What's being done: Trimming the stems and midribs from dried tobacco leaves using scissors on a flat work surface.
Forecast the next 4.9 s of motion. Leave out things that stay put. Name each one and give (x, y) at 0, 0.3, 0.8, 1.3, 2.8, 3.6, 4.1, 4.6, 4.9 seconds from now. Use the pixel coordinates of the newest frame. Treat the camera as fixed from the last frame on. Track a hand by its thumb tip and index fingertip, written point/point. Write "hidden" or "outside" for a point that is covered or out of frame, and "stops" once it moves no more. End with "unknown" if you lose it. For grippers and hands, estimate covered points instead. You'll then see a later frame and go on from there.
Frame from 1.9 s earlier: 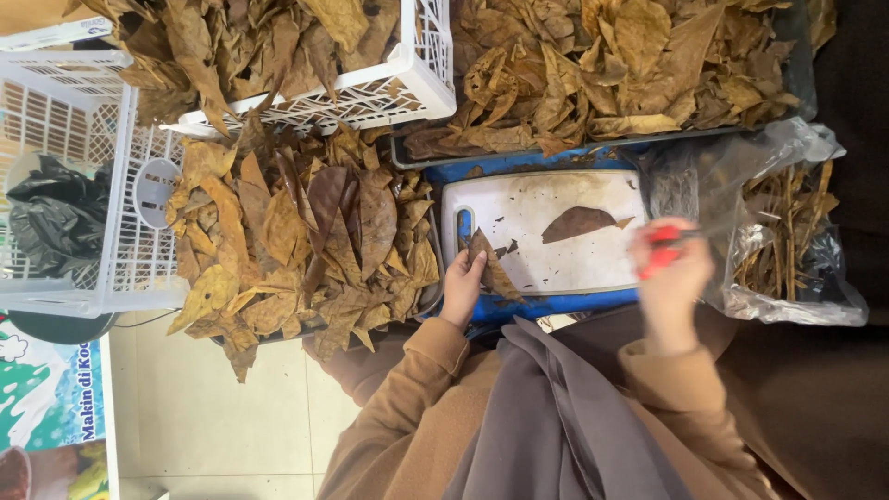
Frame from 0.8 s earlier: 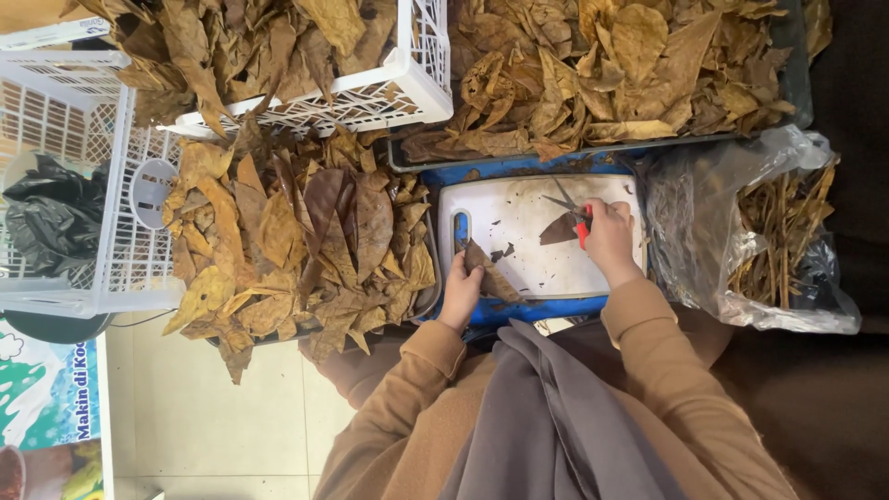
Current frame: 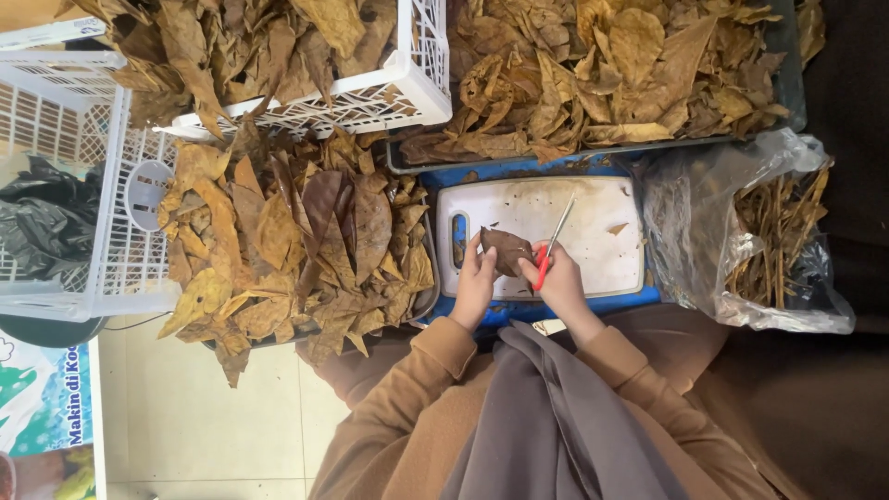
red-handled scissors: (550, 247) (549, 251) (574, 253) (538, 245) (738, 76) (552, 268) (511, 273) (520, 275) (522, 273)
brown tobacco leaf half: (489, 260) (486, 255) (395, 222) (282, 208) (273, 214) stops
dark brown tobacco leaf half: (507, 250) (493, 254) (398, 219) (286, 205) (277, 211) stops
narrow folded tobacco leaf: (432, 147) (432, 147) (432, 147) (432, 147) (616, 57) (462, 252) (458, 252) (472, 253) (476, 249)
left hand: (490, 251)/(481, 234) (481, 253)/(459, 226) (389, 225)/(358, 197) (329, 232)/(318, 212) (488, 298)/(496, 282) (469, 262)/(472, 257) (459, 262)/(458, 252) (477, 262)/(474, 255) (483, 255)/(479, 249)
right hand: (519, 265)/(534, 252) (521, 264)/(532, 247) (543, 262)/(549, 253) (519, 259)/(528, 240) (678, 50)/(703, 52) (525, 275)/(525, 264) (492, 300)/(496, 283) (506, 280)/(508, 298) (507, 274)/(512, 295)

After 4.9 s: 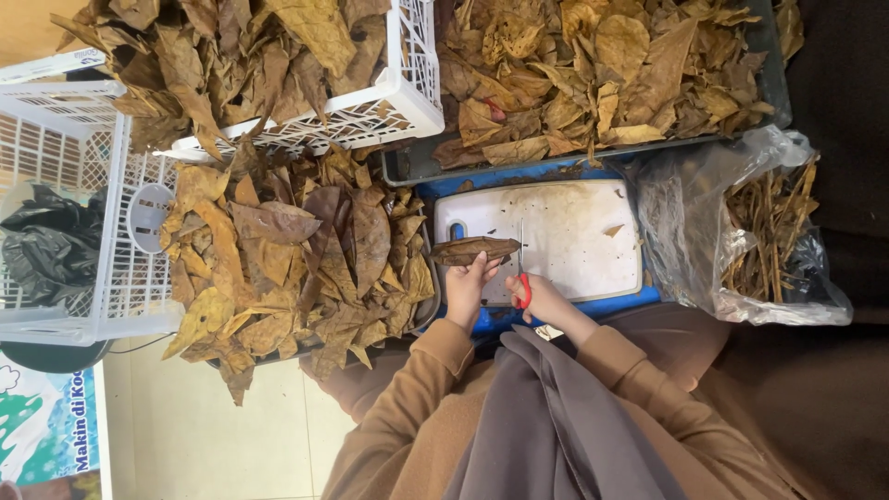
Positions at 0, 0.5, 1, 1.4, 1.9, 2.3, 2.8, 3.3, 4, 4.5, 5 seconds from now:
red-handled scissors: (521, 272) (523, 271) (540, 243) (511, 227) (592, 238) (825, 249) (557, 272) (549, 273) (518, 296) stops
narrow folded tobacco leaf: (475, 250) (475, 249) (465, 253) (462, 260) (463, 263) (474, 254) (498, 232) (497, 225) stops
left hand: (482, 256)/(478, 251) (482, 255)/(479, 254) (472, 260)/(466, 250) (469, 275)/(465, 266) (474, 280)/(462, 266) (480, 271)/(465, 249) (495, 254)/(486, 227) stops
right hand: (506, 273)/(511, 294) (507, 279)/(518, 299) (523, 255)/(534, 241) (516, 240)/(516, 223) (553, 243)/(575, 226) (791, 230)/(845, 220) (519, 292)/(537, 268) (513, 292)/(525, 266) (500, 324)/(504, 301) (502, 329)/(508, 309) (501, 332)/(507, 306)

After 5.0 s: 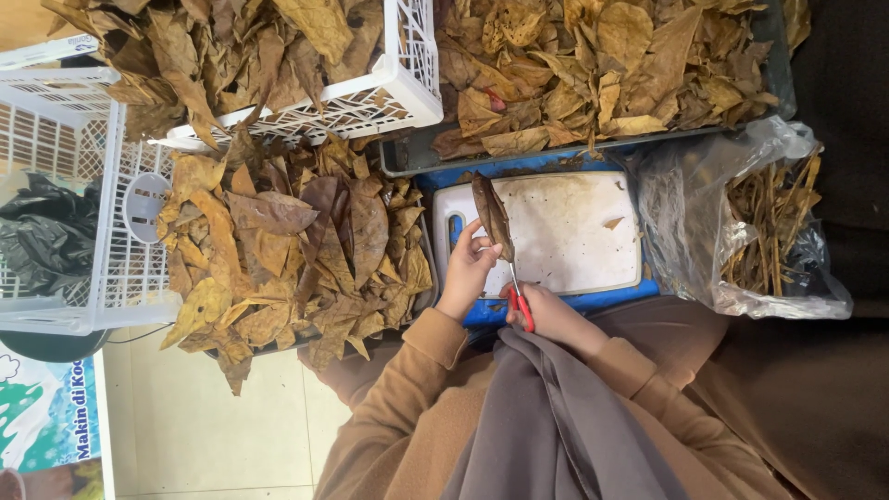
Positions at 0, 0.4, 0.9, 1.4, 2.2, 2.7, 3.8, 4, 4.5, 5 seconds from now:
red-handled scissors: (517, 289) (517, 287) (518, 285) (519, 281) (522, 278) (525, 277) (526, 274) (527, 272) (527, 268) (529, 265)
narrow folded tobacco leaf: (492, 217) (493, 218) (502, 218) (505, 220) (517, 224) (520, 228) (524, 231) stops
left hand: (496, 248)/(481, 218) (498, 249)/(484, 218) (502, 253)/(490, 221) (503, 257)/(494, 224) (511, 266)/(502, 235) (513, 270)/(501, 237) (514, 276)/(505, 246) (516, 279)/(507, 249) stops
right hand: (500, 324)/(505, 299) (500, 323)/(507, 301) (500, 312)/(509, 294) (500, 307)/(510, 295) (501, 303)/(513, 292) (502, 298)/(520, 295) (503, 290)/(526, 297) (505, 287)/(526, 296) (509, 285)/(529, 293) (510, 279)/(530, 291)

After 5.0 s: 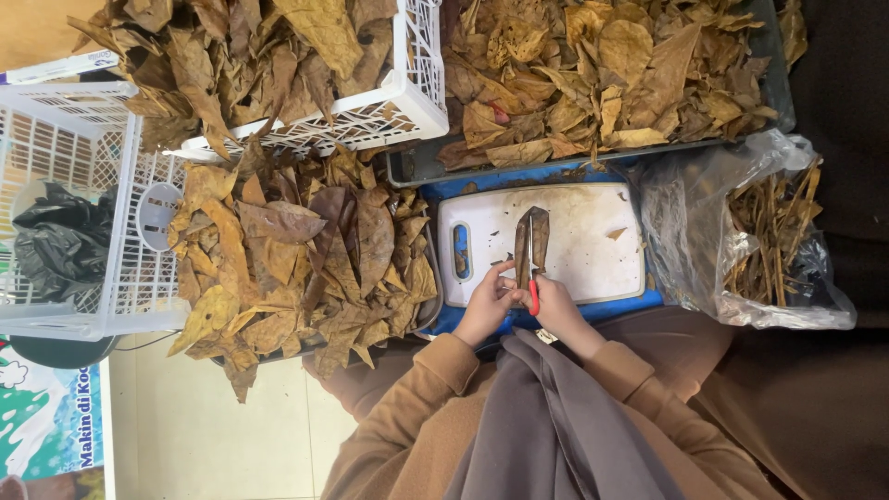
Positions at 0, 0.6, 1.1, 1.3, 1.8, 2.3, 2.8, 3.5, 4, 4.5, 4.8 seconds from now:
red-handled scissors: (532, 275) (535, 268) (536, 266) (536, 266) (534, 264) (534, 261) (554, 252) (553, 247) (530, 293) (519, 295) (516, 297)
narrow folded tobacco leaf: (528, 244) (531, 246) (531, 246) (531, 246) (527, 249) (520, 257) (518, 247) (522, 242) (487, 232) (492, 232) (496, 229)
left hand: (520, 293)/(512, 262) (523, 297)/(516, 267) (522, 299)/(516, 268) (522, 298)/(515, 269) (522, 301)/(512, 270) (519, 299)/(509, 269) (511, 283)/(492, 256) (514, 279)/(516, 274) (500, 266)/(500, 259) stops
right hand: (513, 289)/(532, 301) (523, 281)/(534, 297) (521, 278)/(534, 291) (522, 280)/(535, 290) (514, 276)/(537, 291) (516, 268)/(533, 286) (522, 266)/(528, 252) (515, 269)/(533, 256) (512, 319)/(516, 301) (499, 322)/(516, 295) (496, 322)/(525, 299)

